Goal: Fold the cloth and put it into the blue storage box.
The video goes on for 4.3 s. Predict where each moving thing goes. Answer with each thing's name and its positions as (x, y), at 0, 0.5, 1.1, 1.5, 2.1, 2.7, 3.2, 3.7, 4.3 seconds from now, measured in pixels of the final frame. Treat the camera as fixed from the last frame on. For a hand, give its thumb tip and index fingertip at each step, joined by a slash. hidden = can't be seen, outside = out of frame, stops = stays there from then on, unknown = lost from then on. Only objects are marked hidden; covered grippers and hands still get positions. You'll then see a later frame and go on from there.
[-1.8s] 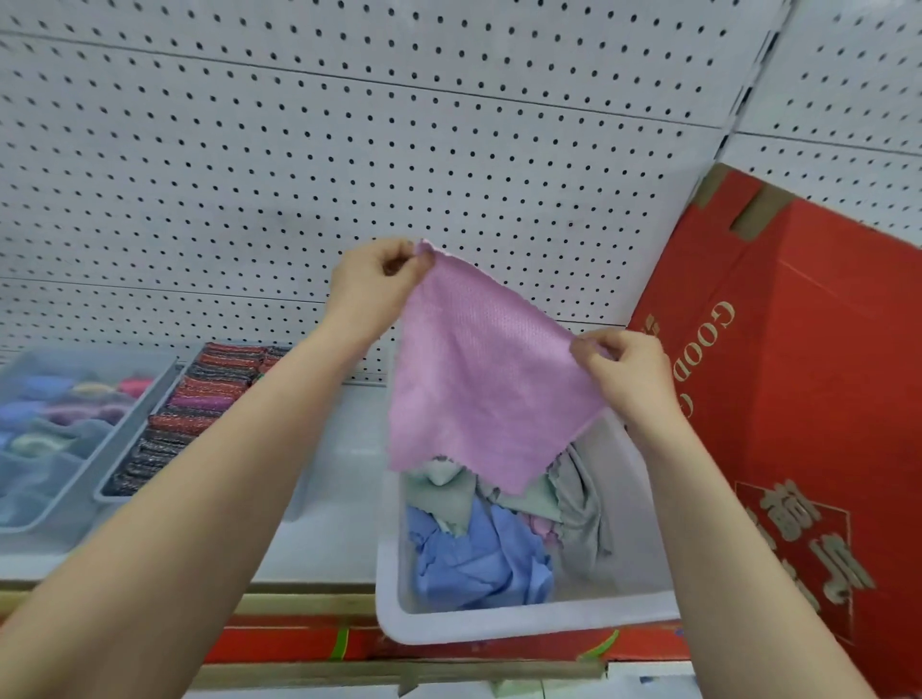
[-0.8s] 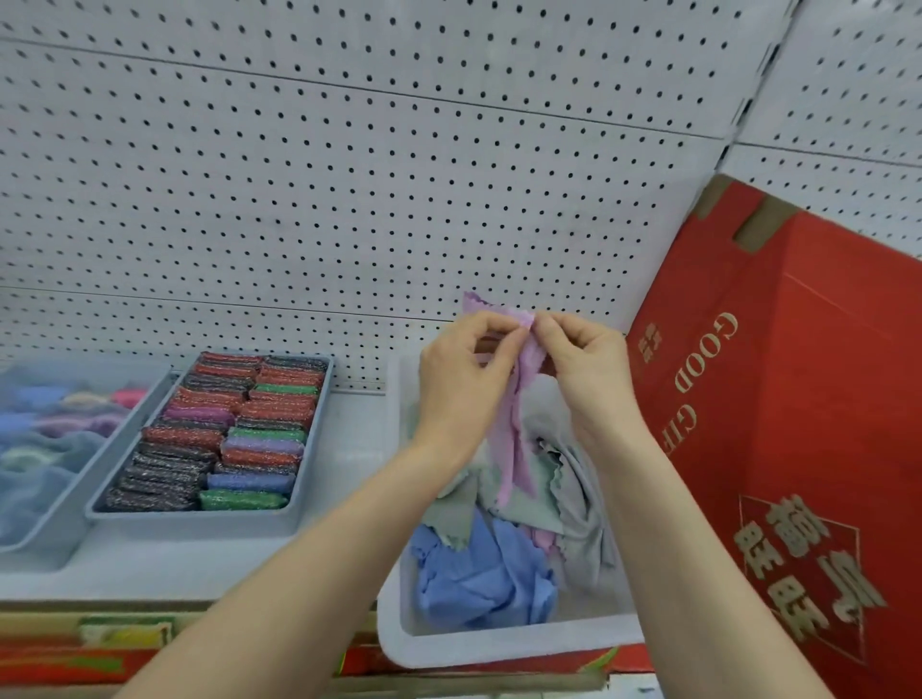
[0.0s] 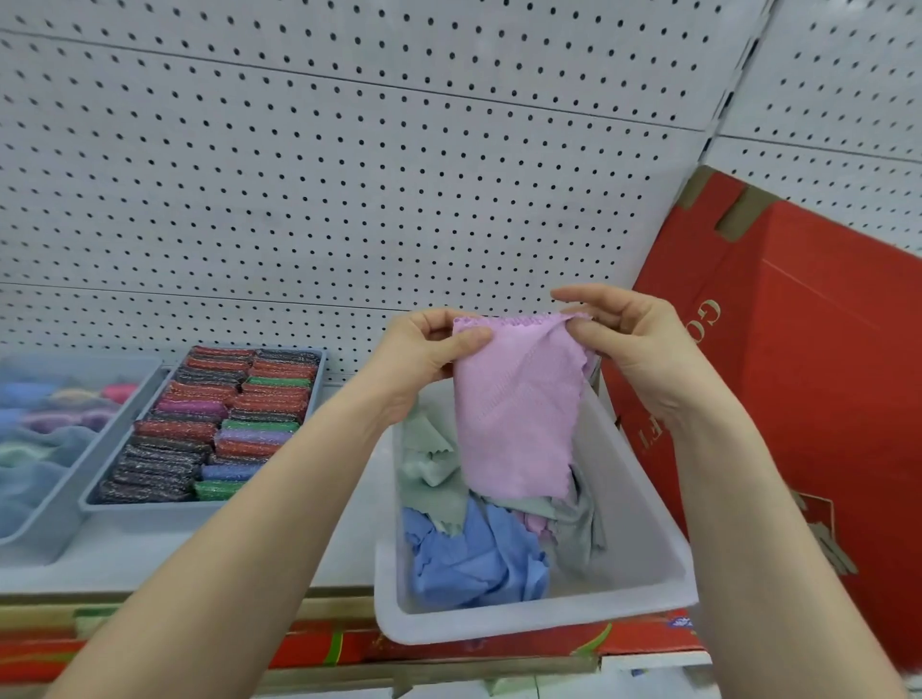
pink cloth: (519, 404) (494, 388) (506, 398) (510, 376) (509, 402) (494, 390) (444, 440) (295, 507) outside
left hand: (485, 336)/(483, 331) (470, 310)/(462, 320) (521, 327)/(505, 310) (484, 284)/(495, 272) (492, 395)/(500, 365) (445, 337)/(462, 327) (438, 452)/(430, 423) (284, 539)/(287, 484) outside
right hand: (566, 327)/(556, 298) (547, 333)/(559, 338) (517, 304)/(509, 316) (519, 391)/(496, 384) (523, 392)/(508, 374) (504, 388)/(501, 381) (477, 490)/(468, 451) (323, 498)/(343, 507) outside

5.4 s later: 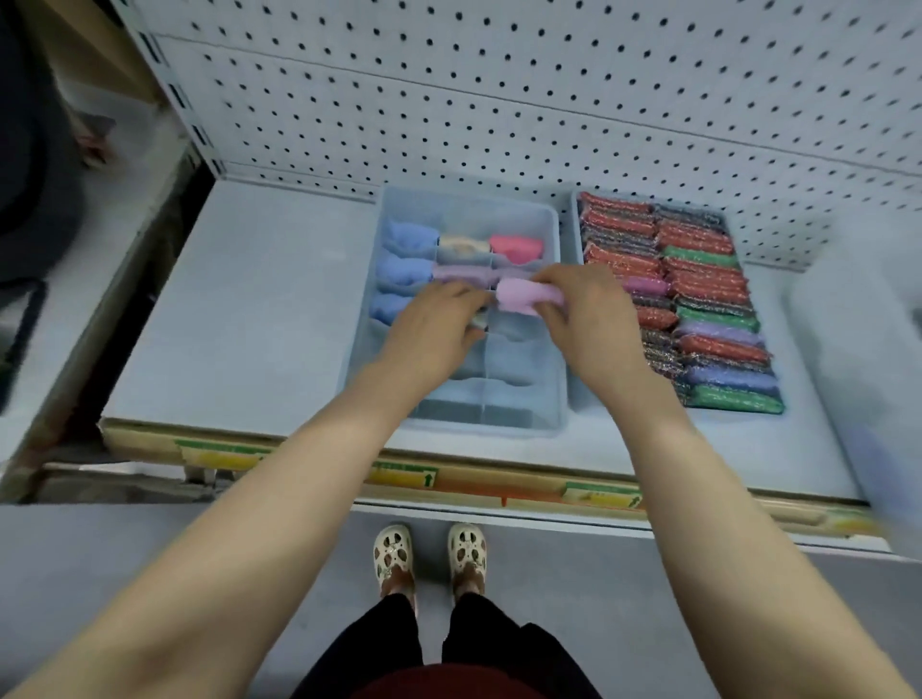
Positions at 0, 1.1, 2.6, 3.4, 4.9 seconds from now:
pink cloth: (524, 295) (491, 314) hidden hidden (630, 346)
left hand: (476, 332)/(493, 298) (465, 316)/(477, 312) outside outside outside
right hand: (548, 305)/(537, 284) (513, 346)/(501, 331) outside outside outside

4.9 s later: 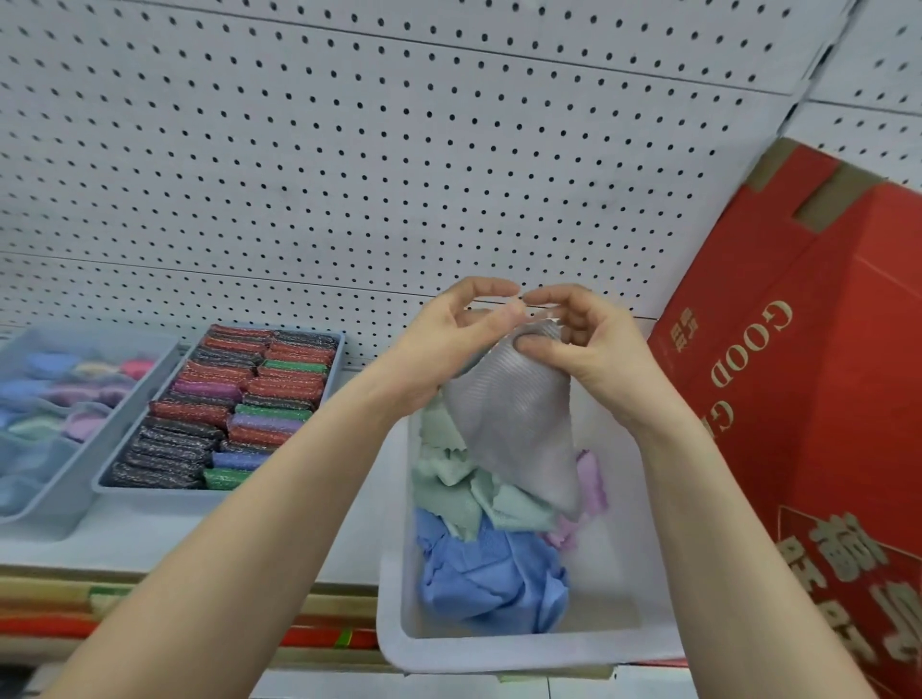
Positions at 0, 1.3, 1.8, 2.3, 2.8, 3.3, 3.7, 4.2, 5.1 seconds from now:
gray cloth: (519, 418) (502, 395) (500, 360) (519, 397) (523, 383) (512, 408) (446, 447) (232, 500) outside
left hand: (529, 318)/(518, 294) (499, 281)/(504, 300) (505, 281)/(507, 257) (510, 347)/(503, 348) (484, 336)/(509, 334) (489, 392)/(487, 391) (431, 440)/(406, 403) (231, 503)/(254, 472) outside
right hand: (517, 344)/(524, 304) (543, 289)/(552, 301) (583, 276)/(569, 268) (522, 358)/(518, 353) (552, 350)/(534, 336) (520, 387)/(512, 387) (465, 483)/(452, 430) (249, 542)/(234, 522) outside

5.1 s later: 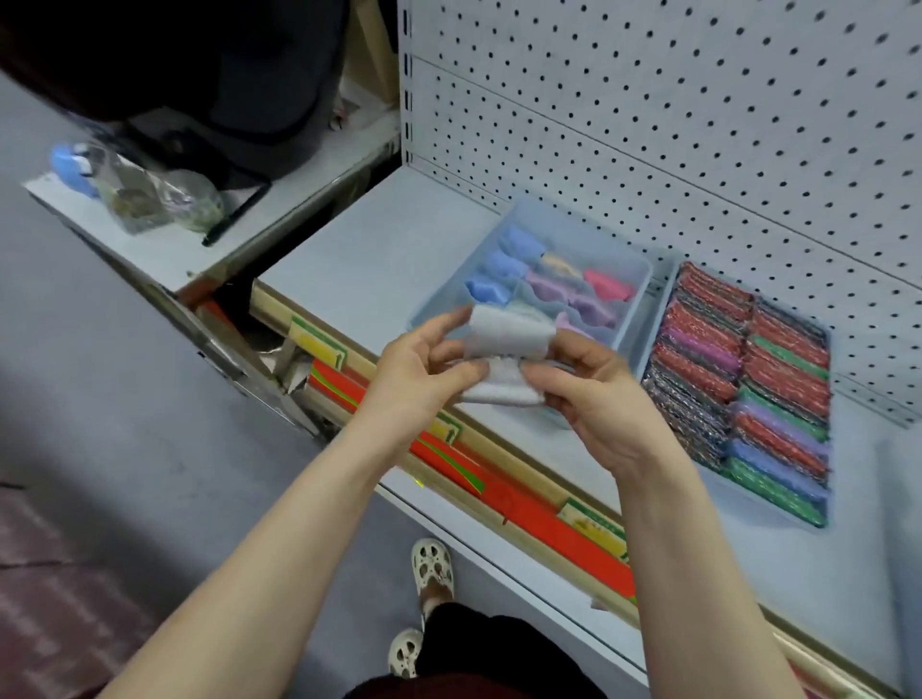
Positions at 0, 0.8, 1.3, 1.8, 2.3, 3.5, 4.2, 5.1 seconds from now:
gray cloth: (507, 355) (493, 310) (464, 305) stops
left hand: (481, 366)/(482, 312) (453, 289)/(465, 268) (441, 281)/(452, 256) (438, 281)/(454, 253) (663, 351)/(705, 324) outside outside outside
right hand: (523, 375)/(508, 341) (494, 321)/(501, 309) (464, 310)/(477, 296) (478, 308)/(484, 292) (833, 486)/(856, 462) outside outside outside

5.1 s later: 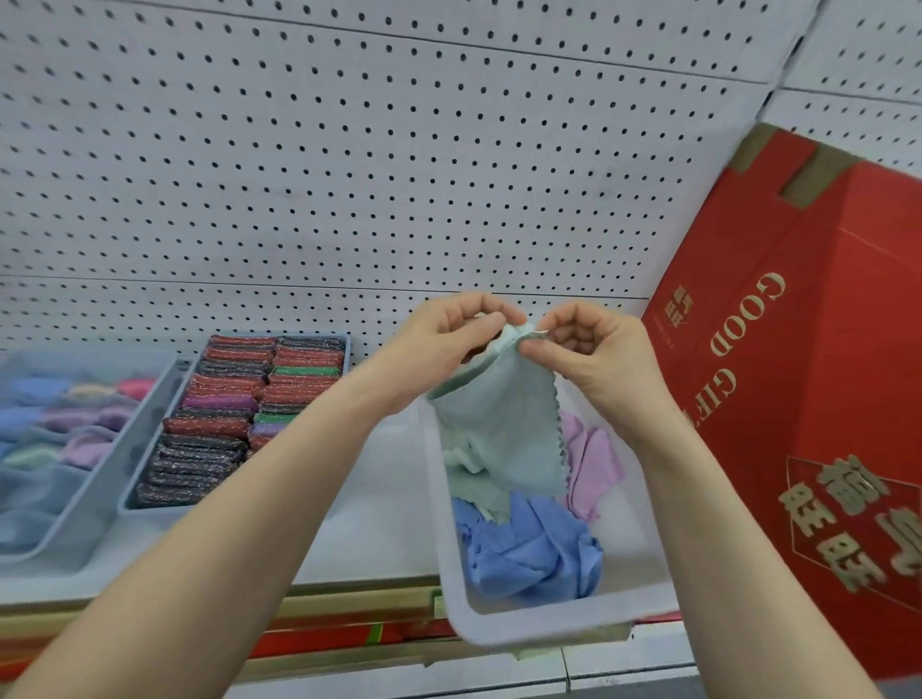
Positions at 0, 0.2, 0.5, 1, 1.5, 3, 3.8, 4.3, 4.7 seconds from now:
light green cloth: (507, 411) (504, 417) (498, 423) (512, 376) (497, 368) (517, 382) (341, 482) outside outside
left hand: (501, 321)/(523, 324) (511, 361)/(530, 303) (520, 351)/(547, 284) (478, 295)/(493, 301) (524, 320)/(545, 313) (470, 337)/(492, 318) (349, 471)/(337, 438) outside outside
right hand: (521, 349)/(535, 337) (522, 350)/(535, 318) (527, 352)/(534, 341) (581, 316)/(591, 311) (529, 295)/(517, 315) (534, 380)/(520, 377) (378, 496)/(378, 465) (28, 530)/(38, 549) outside

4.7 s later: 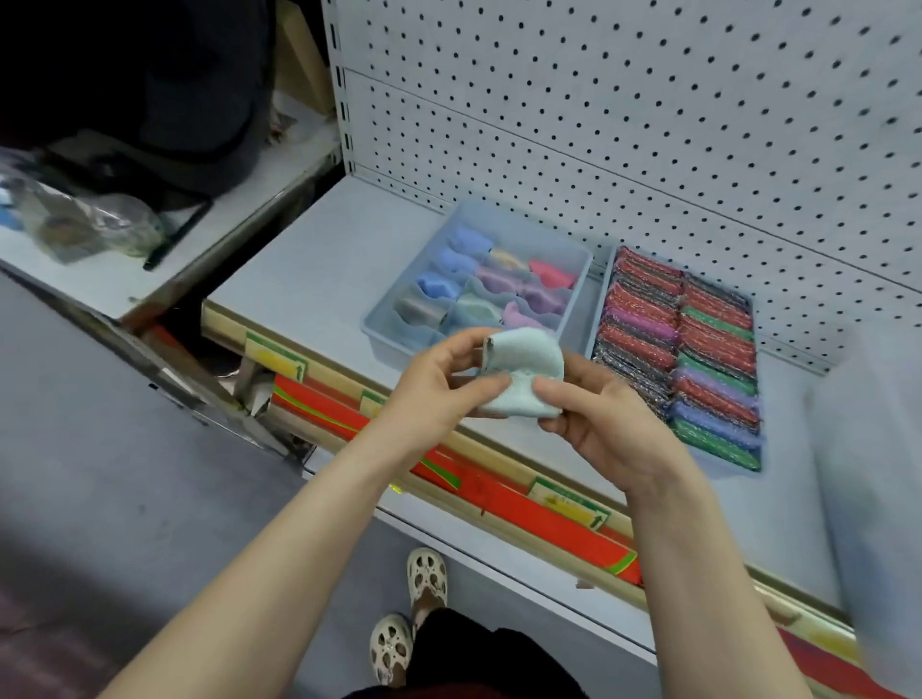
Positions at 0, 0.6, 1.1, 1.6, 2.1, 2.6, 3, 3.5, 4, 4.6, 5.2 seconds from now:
light green cloth: (521, 372) (475, 302) (466, 325) (455, 331) (463, 333) (471, 336) stops
left hand: (506, 378)/(513, 342) (466, 299)/(473, 271) (419, 315)/(434, 307) (414, 332)/(422, 318) (514, 307)/(528, 298) outside outside outside outside outside outside
right hand: (528, 389)/(517, 360) (497, 288)/(484, 292) (474, 335)/(475, 317) (465, 373)/(461, 351) (581, 365)/(589, 342) outside outside outside outside outside outside

